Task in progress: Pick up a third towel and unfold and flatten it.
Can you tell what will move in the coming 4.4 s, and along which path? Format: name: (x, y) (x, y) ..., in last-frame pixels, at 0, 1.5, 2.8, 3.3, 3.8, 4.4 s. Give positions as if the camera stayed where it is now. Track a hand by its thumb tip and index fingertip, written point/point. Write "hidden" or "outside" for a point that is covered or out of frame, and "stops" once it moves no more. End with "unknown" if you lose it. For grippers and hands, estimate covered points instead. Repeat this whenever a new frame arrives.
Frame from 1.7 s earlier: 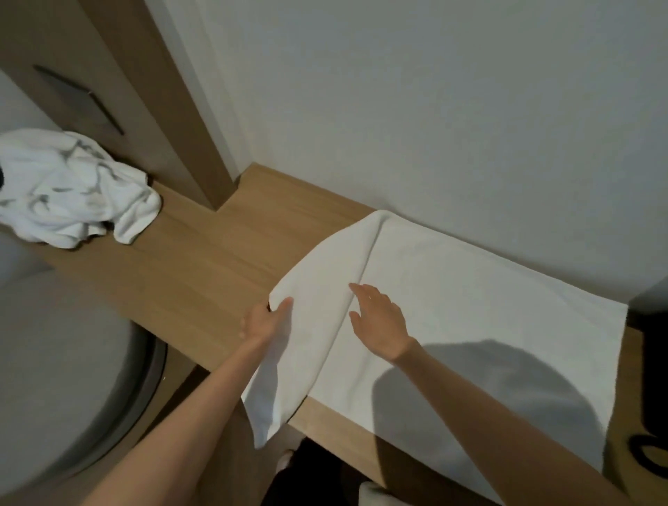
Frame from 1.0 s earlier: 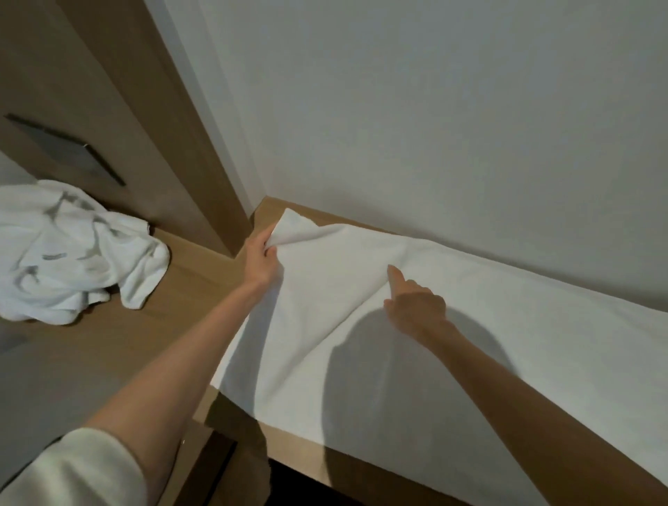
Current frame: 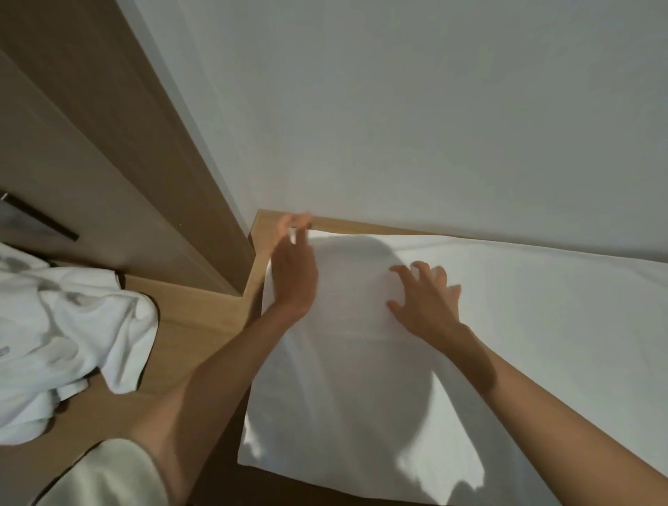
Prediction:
white hand towel: (501, 365) (501, 365) (502, 404) (556, 374) (510, 345) (544, 366)
left hand: (301, 245)/(304, 215) (297, 395)/(283, 357) (292, 424)/(281, 432) (592, 450)/(571, 451) (586, 473)/(580, 459) (611, 463)/(598, 462)
right hand: (388, 296)/(394, 265) (360, 413)/(357, 371) (455, 447)/(450, 419) (621, 490)/(595, 455) outside outside

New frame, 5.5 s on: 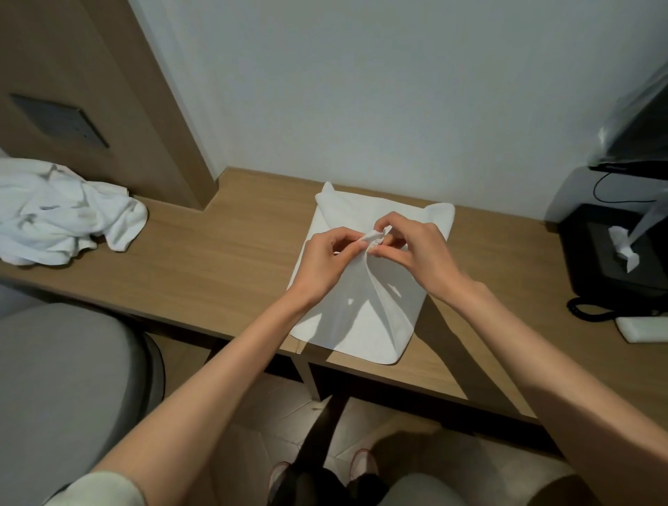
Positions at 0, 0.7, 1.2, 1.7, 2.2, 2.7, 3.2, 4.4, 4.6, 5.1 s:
white hand towel: (365, 276) (373, 278) (376, 279) (386, 253) (377, 320) (243, 505) (300, 418) (351, 301) stops
left hand: (364, 240)/(371, 239) (380, 250)/(376, 253) (389, 249)/(388, 249) (310, 289)/(318, 271) (196, 290)/(199, 275) outside (172, 339)/(177, 340) (304, 215)/(305, 208) (301, 210)/(301, 211) (299, 206)/(292, 209)
right hand: (367, 250)/(373, 234) (386, 257)/(397, 251) (403, 244)/(401, 239) (457, 178)/(456, 165) (526, 259)/(517, 251) (522, 498)/(528, 472) (441, 394)/(456, 411) (438, 236)/(443, 234) (440, 249)/(444, 257) (434, 240)/(435, 251)

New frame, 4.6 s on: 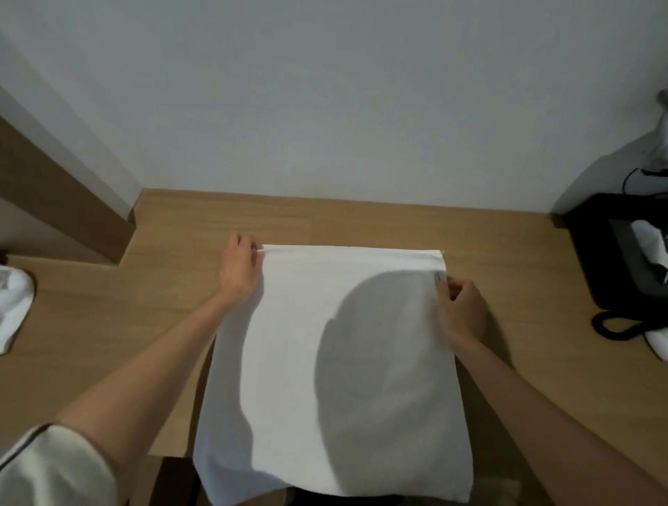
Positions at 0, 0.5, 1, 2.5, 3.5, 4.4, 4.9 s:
white hand towel: (342, 360) (336, 358) (335, 350) (321, 372) (324, 366) (328, 356) (328, 356)
left hand: (257, 249)/(256, 248) (252, 239)/(244, 243) (265, 308)/(268, 290) outside/(167, 488) (181, 502)/(187, 483) (247, 397)/(240, 358) (324, 316)/(319, 284)
right hand: (444, 278)/(447, 286) (434, 264)/(433, 274) (432, 319)/(448, 319) (445, 498)/(444, 475) outside (353, 422)/(367, 382) (357, 334)/(356, 302)

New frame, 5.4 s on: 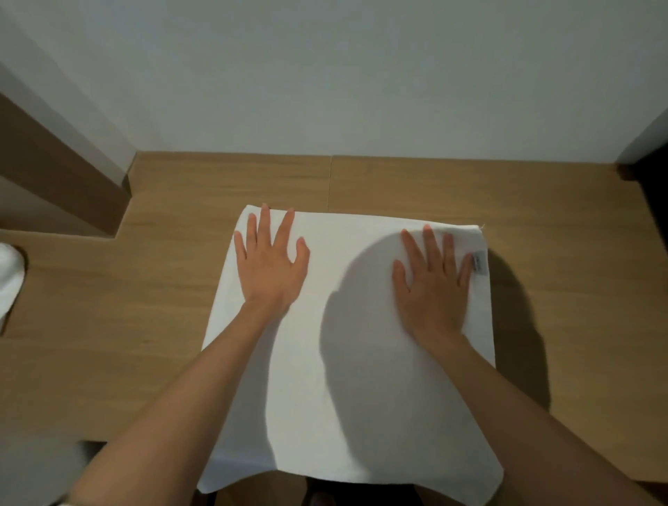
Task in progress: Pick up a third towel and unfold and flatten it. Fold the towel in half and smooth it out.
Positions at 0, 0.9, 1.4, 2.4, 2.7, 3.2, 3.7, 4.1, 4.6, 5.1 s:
white hand towel: (355, 334) (355, 334) (353, 336) (355, 289) (353, 299) (353, 299) (354, 292) (354, 296) (347, 367) outside
left hand: (299, 238)/(286, 209) (247, 319)/(229, 284) (309, 365)/(295, 320) (281, 306)/(254, 271) (297, 356)/(284, 314) (249, 362)/(234, 321) (229, 284)/(222, 282) (224, 281)/(220, 298) (115, 311)/(131, 285) (61, 426)/(75, 380)
right hand: (400, 261)/(409, 230) (431, 323)/(440, 287) (380, 369)/(392, 328) (405, 294)/(414, 261) (386, 356)/(388, 316) (443, 371)/(449, 332) (468, 302)/(484, 280) (467, 297)/(469, 310) (588, 335)/(609, 294) outside

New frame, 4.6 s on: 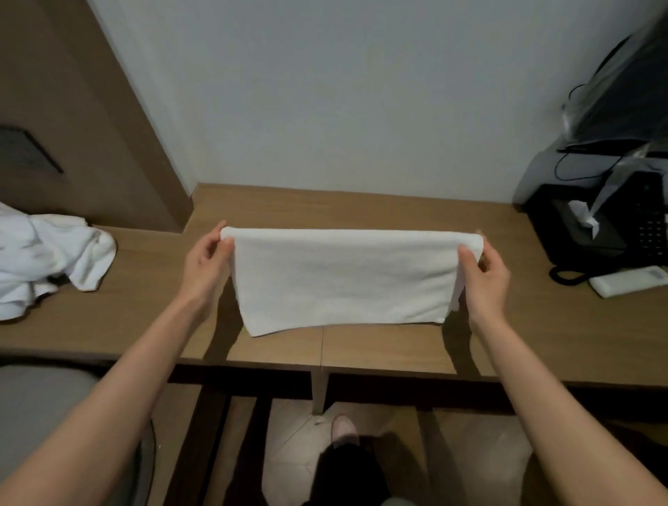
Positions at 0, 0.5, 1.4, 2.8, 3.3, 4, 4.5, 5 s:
white hand towel: (350, 276) (355, 341) (352, 291) (353, 282) stops
left hand: (230, 236)/(233, 229) (225, 264)/(228, 248) (266, 253)/(260, 246) (264, 279)/(261, 290) (266, 280)/(269, 267) (334, 267)/(328, 241) (328, 266)/(322, 240) (282, 269)/(269, 250)
right hand: (465, 247)/(477, 235) (504, 308)/(501, 304) (434, 266)/(439, 268) (433, 288)/(442, 290) (433, 298)/(431, 265) (360, 268)/(360, 247) (370, 268)/(375, 244) (403, 279)/(416, 257)

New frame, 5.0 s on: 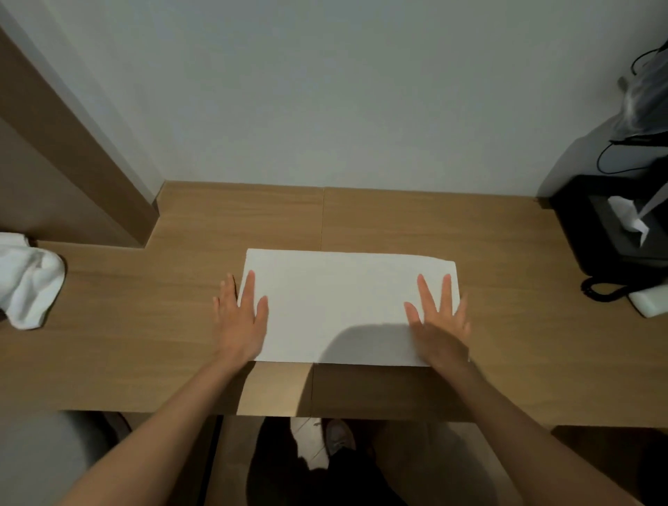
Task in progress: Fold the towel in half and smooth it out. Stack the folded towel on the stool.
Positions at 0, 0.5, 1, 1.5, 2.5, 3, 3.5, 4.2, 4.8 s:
white hand towel: (350, 308) (350, 308) (342, 331) (324, 503) outside outside hidden outside outside
left hand: (263, 295)/(247, 270) (267, 290)/(255, 263) (245, 321)/(252, 297) outside/(203, 467) outside unknown
right hand: (408, 303)/(425, 274) (414, 303)/(432, 270) (425, 320)/(431, 282) (432, 486)/(424, 461) outside outside unknown

